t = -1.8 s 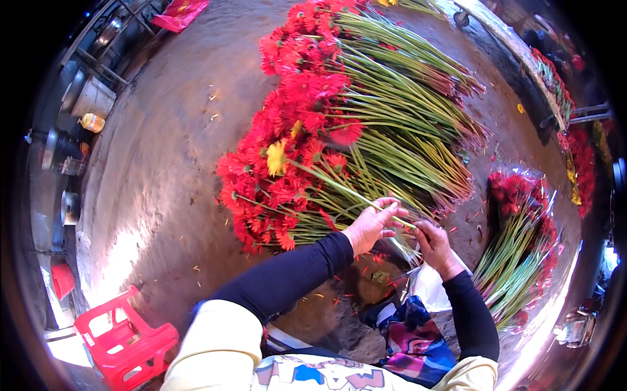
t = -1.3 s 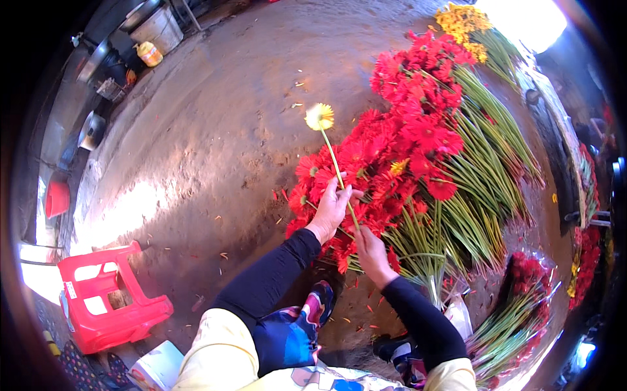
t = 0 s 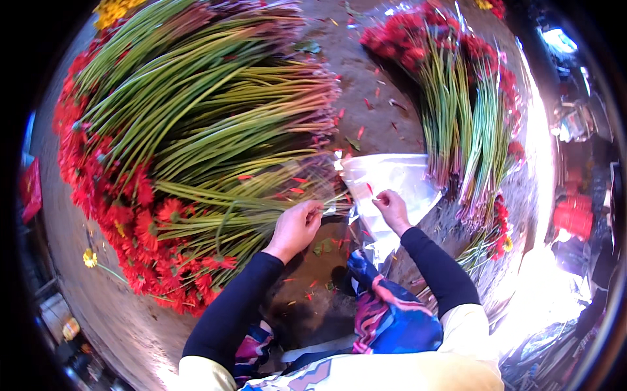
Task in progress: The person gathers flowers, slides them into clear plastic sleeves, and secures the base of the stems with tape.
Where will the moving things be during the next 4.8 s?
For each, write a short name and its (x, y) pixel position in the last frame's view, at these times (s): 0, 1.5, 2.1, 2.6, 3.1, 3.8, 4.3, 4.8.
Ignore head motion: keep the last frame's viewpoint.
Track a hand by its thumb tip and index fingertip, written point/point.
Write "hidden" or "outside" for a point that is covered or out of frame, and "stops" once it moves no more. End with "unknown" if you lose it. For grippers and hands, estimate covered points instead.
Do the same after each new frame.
clear plastic sleeve: (302, 182) (355, 190) (373, 147) (354, 157) (347, 132) (355, 144) (356, 131) (356, 131)
bunch of red gerberas: hidden hidden hidden hidden hidden (191, 101) (191, 101) (169, 87)
left hand: (317, 217)/(316, 209) (306, 178)/(283, 148) (346, 172)/(337, 179) (316, 162)/(316, 176) (323, 165)/(323, 171) (304, 193)/(295, 184) (213, 113)/(207, 99) (187, 84)/(177, 63)
right hand: (370, 198)/(377, 197) (396, 156)/(388, 159) (347, 191)/(363, 170) (395, 143)/(397, 141) (371, 150)/(376, 143) (363, 168)/(368, 165) (243, 133)/(240, 119) (218, 58)/(211, 49)

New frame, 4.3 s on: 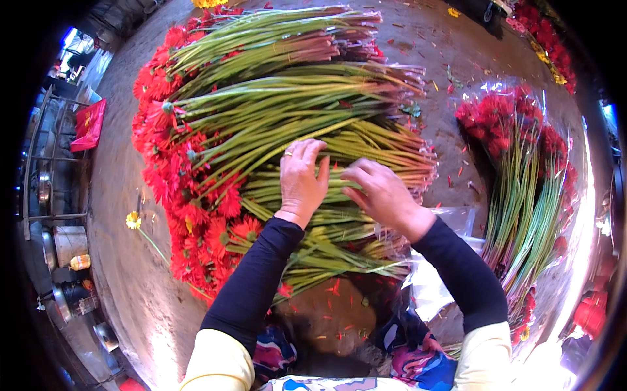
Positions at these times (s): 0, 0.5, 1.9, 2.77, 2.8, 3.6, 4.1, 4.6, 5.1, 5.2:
clear plastic sleeve: (446, 225) (446, 225) (415, 250) (475, 216) (476, 217) (475, 180) (444, 170) (414, 200) (439, 236) (440, 234)
bunch of red gerberas: (279, 103) (279, 107) (365, 242) (406, 270) (405, 267) (419, 238) (409, 235) (431, 235) (435, 256) (434, 254)
left hand: (324, 158)/(323, 144) (301, 115)/(295, 90) (366, 256)/(363, 230) (410, 284)/(411, 259) (409, 281)/(410, 258) (439, 228)/(432, 229) (422, 179)/(416, 195) (393, 239)/(395, 232) (400, 245)/(400, 220) (418, 253)/(416, 226)
right hand: (349, 191)/(350, 177) (337, 101)/(332, 89) (412, 268)/(437, 247) (498, 228)/(497, 225) (500, 229)/(499, 225) (454, 240)/(463, 226) (373, 291)/(384, 256) (408, 251)/(409, 239) (429, 232)/(427, 227) (428, 232)/(423, 227)

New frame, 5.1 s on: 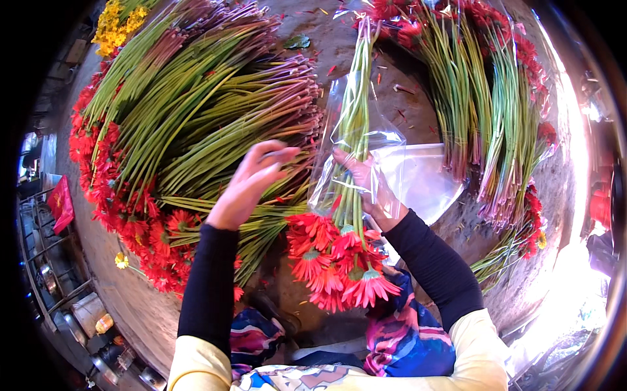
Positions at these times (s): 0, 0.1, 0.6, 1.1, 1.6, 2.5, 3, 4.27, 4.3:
clear plastic sleeve: (358, 152) (354, 148) (364, 143) (360, 138) (346, 132) (345, 131) (354, 123) (343, 135) (340, 136)
bunch of red gerberas: (351, 176) (343, 174) (350, 166) (348, 156) (351, 158) (347, 151) (351, 146) (343, 145) (340, 146)
left hand: (289, 177)/(294, 151) (323, 179)/(322, 151) (361, 185)/(365, 166) (357, 165)/(360, 163) (328, 186)/(320, 147) (307, 180)/(309, 157) (360, 170)/(356, 154) (289, 199)/(279, 187) (289, 201)/(279, 189)
right hand: (336, 151)/(335, 147) (330, 151)/(327, 148) (365, 173)/(369, 147) (364, 223)/(374, 183) (369, 224)/(366, 191) (362, 213)/(369, 178) (353, 213)/(369, 174) (372, 193)/(367, 175) (372, 193)/(366, 174)

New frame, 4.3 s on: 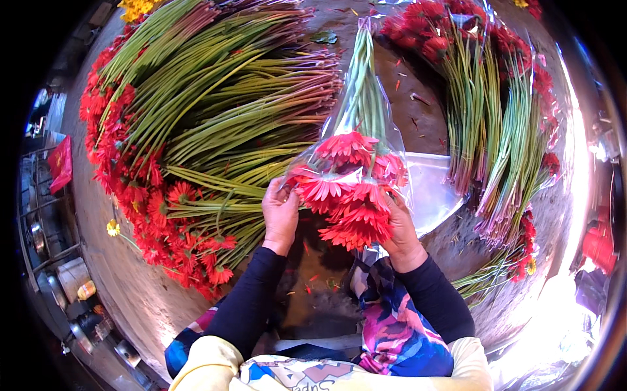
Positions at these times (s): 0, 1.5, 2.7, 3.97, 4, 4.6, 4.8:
clear plastic sleeve: (358, 132) (329, 153) (291, 222) (196, 143) (193, 132) (586, 91) (603, 128)
bunch of red gerberas: (357, 142) (350, 148) (328, 174) (262, 144) (261, 134) (526, 114) (580, 148)
left hand: (297, 188)/(290, 175) (323, 208)/(345, 199) (265, 225)/(279, 227) (235, 187)/(226, 173) (267, 193)/(253, 171) (506, 158)/(483, 120) (520, 216)/(510, 174)
right hand: (381, 191)/(377, 172) (396, 194)/(387, 172) (361, 145)/(340, 134) (335, 205)/(341, 171) (335, 202)/(343, 168) (459, 237)/(491, 218) (518, 197)/(545, 193)

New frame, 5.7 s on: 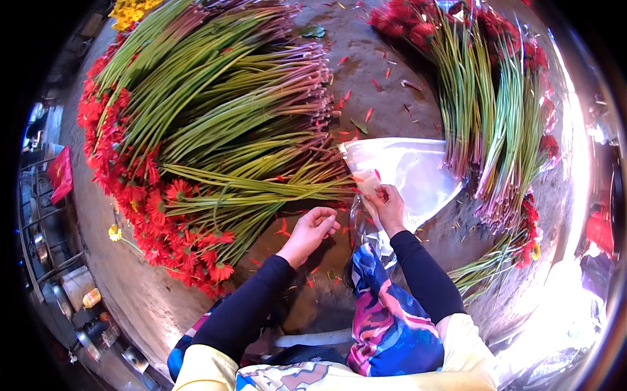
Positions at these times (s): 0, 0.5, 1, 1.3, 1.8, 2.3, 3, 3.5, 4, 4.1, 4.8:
clear plastic sleeve: (402, 176) (402, 187) (393, 185) (397, 163) (312, 136) (306, 163) stops
bunch of red gerberas: hidden hidden hidden hidden hidden (136, 65) (136, 65) (140, 74) (129, 98) (126, 111) (199, 206)
bunch of red gerberas: hidden hidden hidden hidden hidden (132, 37) (131, 49) (134, 53) (120, 81) (117, 94) (176, 185)
bunch of red gerberas: hidden hidden hidden hidden hidden (138, 39) (145, 50) (150, 57) (140, 88) (139, 101) (213, 178)
left hand: (333, 216)/(336, 214) (345, 214)/(348, 212) (372, 199)/(376, 185) (374, 189)/(364, 154) (224, 147)/(230, 138) (183, 89)/(167, 74) (180, 81)/(171, 73) (147, 68)/(170, 64) (148, 82)/(155, 76) (157, 92)/(157, 85) (222, 194)/(240, 187)
right hand: (367, 196)/(377, 190) (381, 187)/(381, 185) (393, 161)/(389, 167) (456, 136)/(444, 139) (250, 135)/(256, 131) (175, 74)/(172, 69) (168, 45)/(170, 11) (169, 48)/(166, 28) (179, 74)/(158, 51) (187, 79)/(161, 53) (239, 161)/(208, 150)

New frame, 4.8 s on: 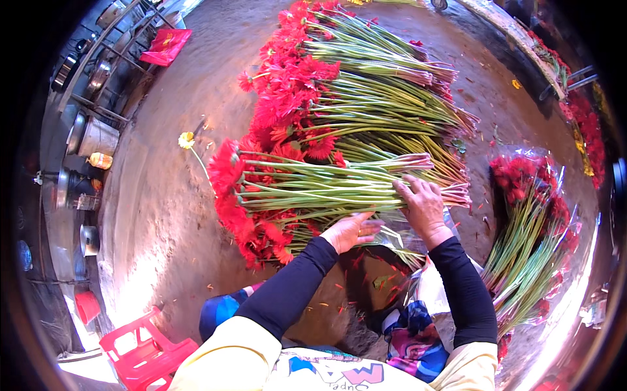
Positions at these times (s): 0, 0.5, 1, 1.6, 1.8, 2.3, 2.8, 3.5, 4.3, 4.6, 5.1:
clear plastic sleeve: (404, 235) (404, 235) (420, 224) (489, 247) (497, 234) (466, 241) (463, 245) (482, 233) (499, 233) (498, 227) (479, 216)
bunch of red gerberas: (328, 200) (349, 259) (347, 221) (393, 230) (409, 233) (394, 256) (394, 256) (394, 256) (418, 252) (411, 259) (400, 249)
bunch of red gerberas: (328, 172) (341, 165) stops
bunch of red gerberas: (338, 186) (360, 203) stops
left hand: (372, 212)/(378, 215) (373, 281)/(382, 254) (360, 235)/(359, 220) (420, 257)/(420, 244) (441, 253)/(439, 244) (463, 251)/(455, 249) (470, 245)/(457, 255) (476, 222)/(470, 230) (468, 247)/(470, 238) (463, 248)/(463, 241) (455, 228)/(449, 222)
right hand: (402, 203)/(395, 182) (402, 269)/(398, 258) (383, 227)/(388, 227) (509, 272)/(503, 269) (500, 268)/(497, 266) (448, 273)/(452, 270) (475, 264)/(472, 262) (498, 247)/(498, 248) (488, 239)/(491, 237) (495, 236)/(496, 234) (464, 250)/(469, 243)

